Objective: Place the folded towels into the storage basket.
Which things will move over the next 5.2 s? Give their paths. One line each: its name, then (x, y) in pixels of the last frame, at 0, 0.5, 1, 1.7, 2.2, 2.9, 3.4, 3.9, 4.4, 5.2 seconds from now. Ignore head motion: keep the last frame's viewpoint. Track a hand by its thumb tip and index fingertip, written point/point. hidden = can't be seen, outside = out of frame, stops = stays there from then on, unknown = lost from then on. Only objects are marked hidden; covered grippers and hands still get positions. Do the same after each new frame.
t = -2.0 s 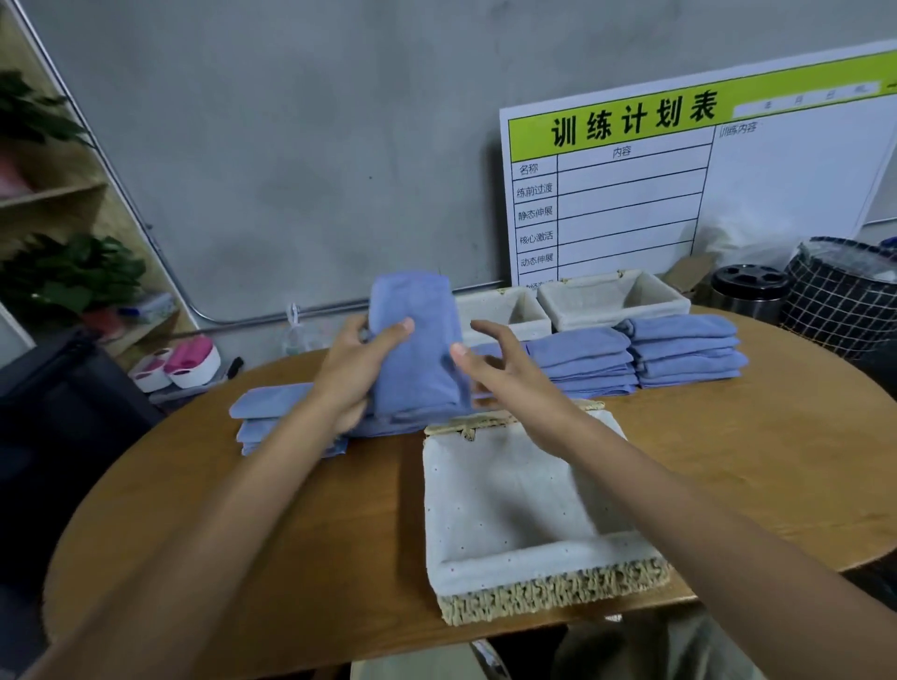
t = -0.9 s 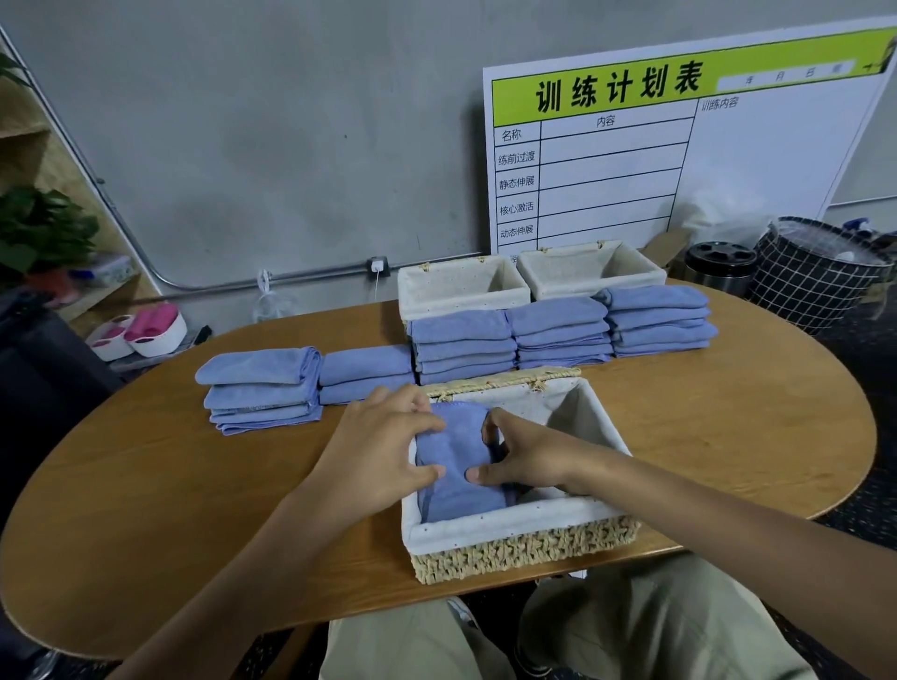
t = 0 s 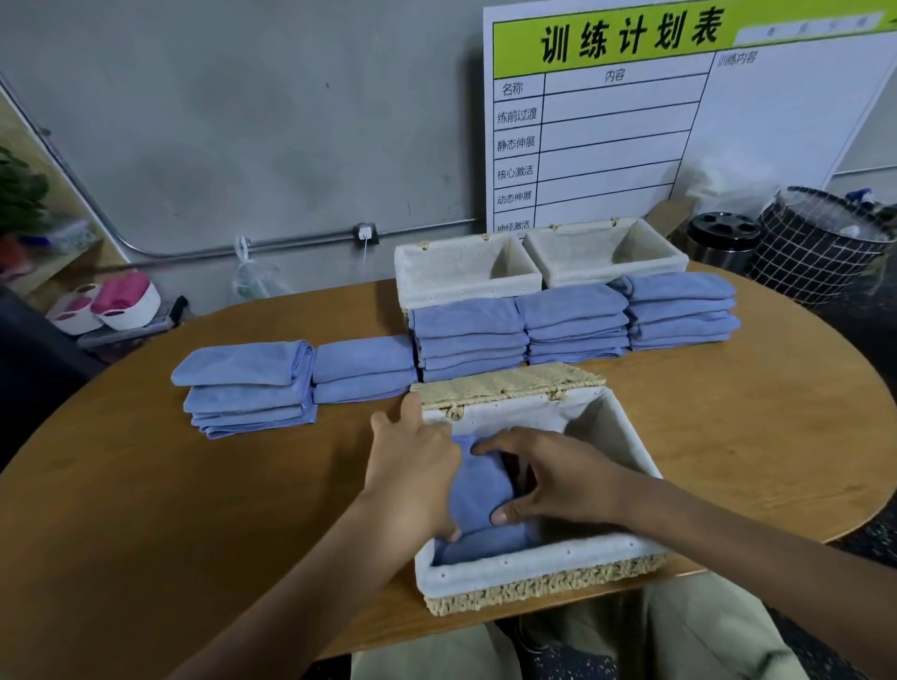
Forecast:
folded blue towels: (364, 367) (364, 367) (365, 367) (499, 353) (586, 463) (577, 480) (569, 481) (561, 477) (561, 502) (561, 502)
left hand: (464, 525)/(440, 466) (371, 366)/(383, 368) (375, 369)/(376, 351) (492, 327)/(464, 305) (544, 445)/(513, 426) (547, 481)/(537, 426) (552, 519)/(534, 433) (556, 526)/(539, 433) (503, 438)/(504, 411) (251, 360)/(263, 349)
right hand: (489, 514)/(471, 439) (483, 442)/(477, 416) (473, 383)/(472, 377) (514, 334)/(517, 298) (565, 444)/(596, 409) (575, 474)/(561, 419) (583, 514)/(548, 425) (581, 518)/(545, 427) (552, 488)/(536, 419) (411, 415)/(409, 384)

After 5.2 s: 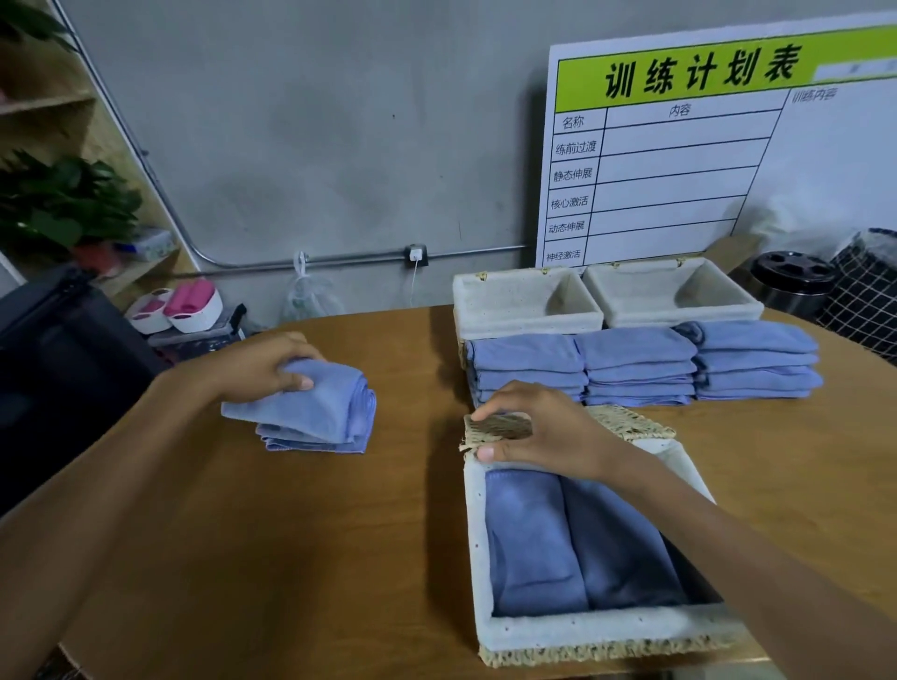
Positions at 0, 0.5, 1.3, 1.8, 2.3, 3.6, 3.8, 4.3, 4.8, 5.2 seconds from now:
folded blue towels: (306, 397) (537, 446) (531, 534) (536, 539) (535, 542) (543, 566) stops
folded blue towels: (315, 437) (315, 437) (315, 437) (315, 437) (315, 437) (315, 437) (333, 429) (328, 422) (475, 433) (681, 504)
left hand: (320, 383)/(331, 372) (513, 410)/(487, 400) (536, 527)/(519, 481) (512, 559)/(508, 473) (513, 567)/(515, 458) (403, 424)/(416, 425) (324, 397)/(343, 392) (342, 435)/(338, 411) (482, 356)/(473, 328) (593, 415)/(568, 389)
right hand: (473, 453)/(470, 420) (568, 415)/(556, 366) (518, 507)/(527, 407) (551, 558)/(534, 464) (557, 579)/(532, 474) (519, 447)/(522, 451) (493, 421)/(495, 431) (488, 421)/(483, 422) (515, 428)/(520, 367) (627, 453)/(657, 424)

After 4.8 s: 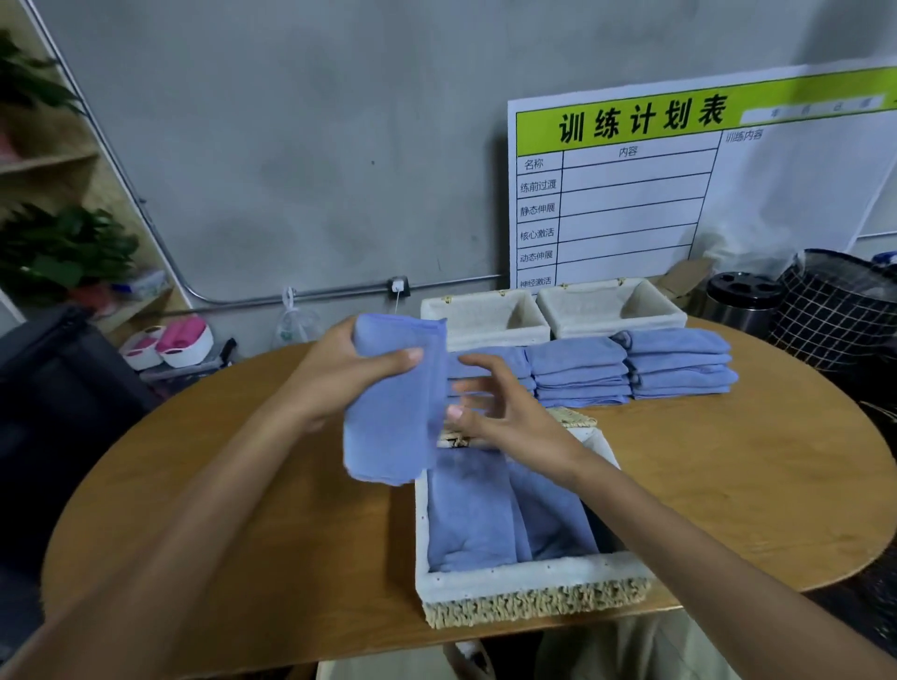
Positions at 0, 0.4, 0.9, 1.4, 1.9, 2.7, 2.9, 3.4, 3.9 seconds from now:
folded blue towels: (395, 400) (573, 449) (601, 492) (589, 489) (580, 494) (468, 511) (423, 513) (384, 515) (357, 487)
lined wicker basket: (527, 520) (527, 520) (527, 520) (527, 520) (527, 520) (432, 548) (392, 547) (367, 542) (344, 511)
left hand: (420, 354)/(415, 333) (509, 397)/(500, 384) (538, 491)/(548, 457) (545, 510)/(540, 450) (554, 545)/(544, 455) (462, 574)/(454, 481) (419, 579)/(421, 483) (385, 569)/(396, 477) (355, 523)/(369, 446)
right hand: (446, 411)/(455, 364) (543, 431)/(570, 407) (571, 487)/(572, 453) (568, 514)/(551, 451) (577, 539)/(551, 442) (477, 564)/(459, 459) (435, 565)/(423, 461) (405, 559)/(399, 457) (376, 520)/(380, 437)

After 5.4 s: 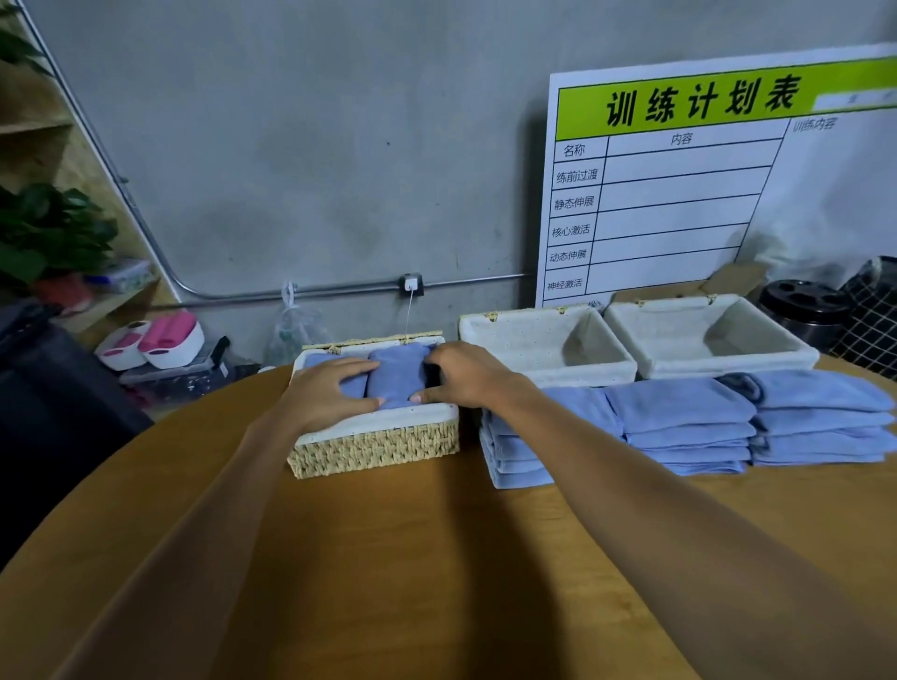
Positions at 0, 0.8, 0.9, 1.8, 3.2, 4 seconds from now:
lined wicker basket: (545, 348) (543, 348) (545, 349) (604, 303) outside (670, 676)
left hand: (381, 400)/(376, 362) (505, 393)/(487, 319) (505, 390)/(478, 315) (567, 370)/(504, 216) outside/(556, 613) (521, 487)/(514, 459)
right hand: (411, 401)/(435, 382) (579, 356)/(586, 323) (592, 358)/(583, 323) (684, 342)/(697, 214) outside/(841, 597) (757, 511)/(729, 490)

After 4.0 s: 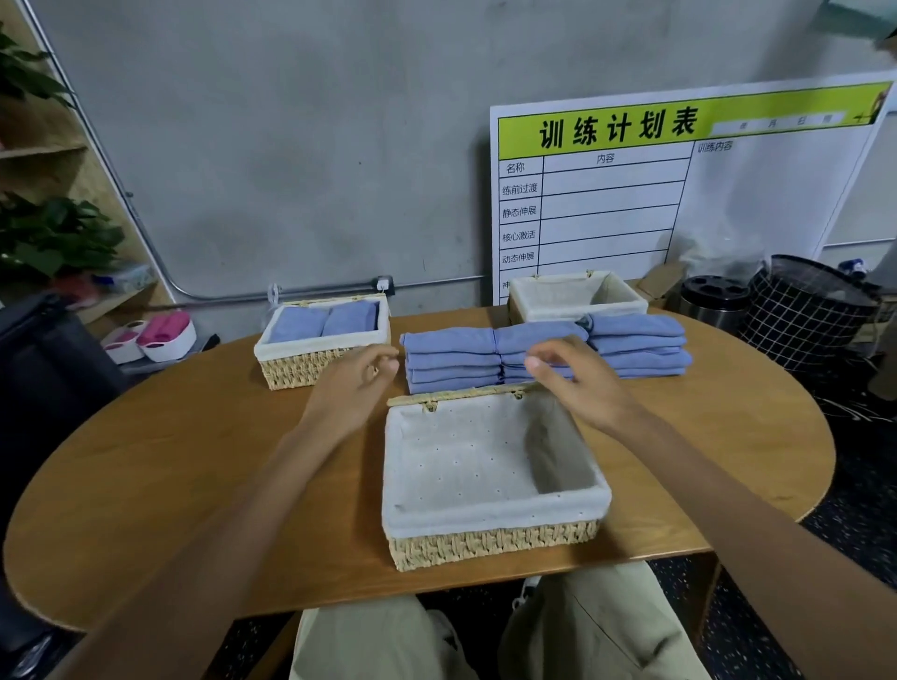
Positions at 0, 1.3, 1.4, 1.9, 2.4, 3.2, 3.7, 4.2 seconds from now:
folded blue towels: (450, 345) (449, 334) (448, 373) (434, 452) (443, 462) (442, 473) (446, 476) (438, 487)
left hand: (395, 356)/(398, 348) (436, 326)/(418, 314) (434, 359)/(406, 347) (425, 443)/(423, 416) (430, 471)/(425, 432) (427, 511)/(428, 450) (424, 522)/(424, 453) (422, 346)/(430, 354)
right hand: (530, 362)/(525, 359) (480, 313)/(504, 291) (462, 345)/(493, 309) (451, 438)/(473, 415) (453, 461)/(476, 442) (454, 502)/(446, 444) (452, 512)/(445, 445) (465, 398)/(462, 391)

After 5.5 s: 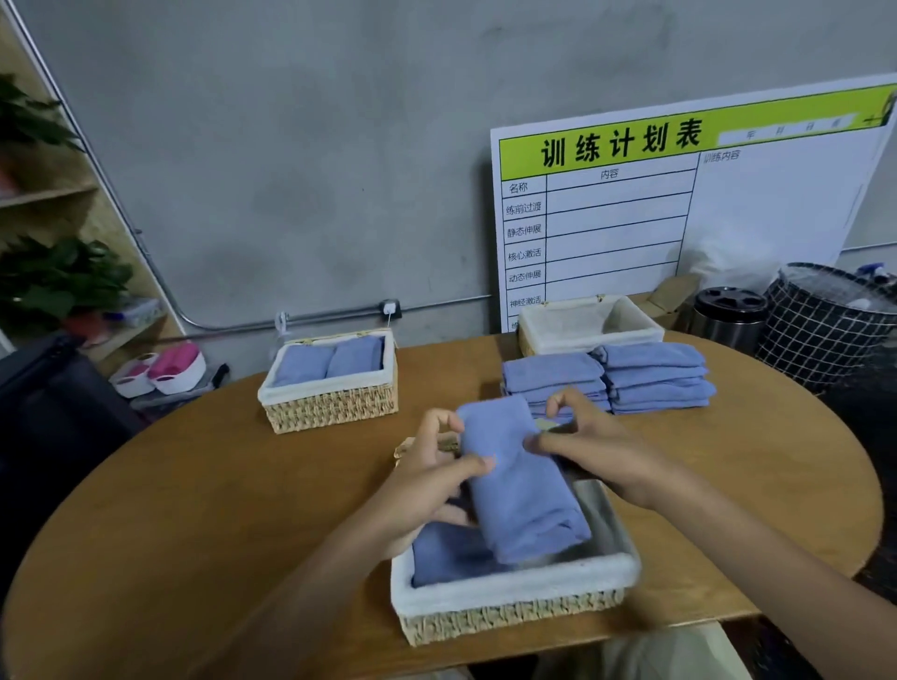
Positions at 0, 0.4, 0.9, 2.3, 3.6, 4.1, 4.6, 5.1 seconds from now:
folded blue towels: (519, 480) (525, 508) (528, 513) (530, 521) (534, 535) stops
folded blue towels: (552, 373) (552, 373) (552, 373) (552, 373) (528, 340) (454, 451) (456, 489) (442, 514)
left hand: (489, 460)/(464, 439) (506, 516)/(496, 493) (516, 537)/(510, 469) (503, 523)/(498, 486) (516, 350)/(491, 345) (450, 458)/(429, 455) (438, 482)/(437, 437) (436, 506)/(431, 455)
right hand: (525, 441)/(548, 421) (537, 492)/(544, 469) (537, 525)/(542, 481) (538, 532)/(533, 482) (532, 416)/(533, 430) (455, 418)/(480, 412) (449, 440)/(473, 432) (442, 479)/(489, 468)

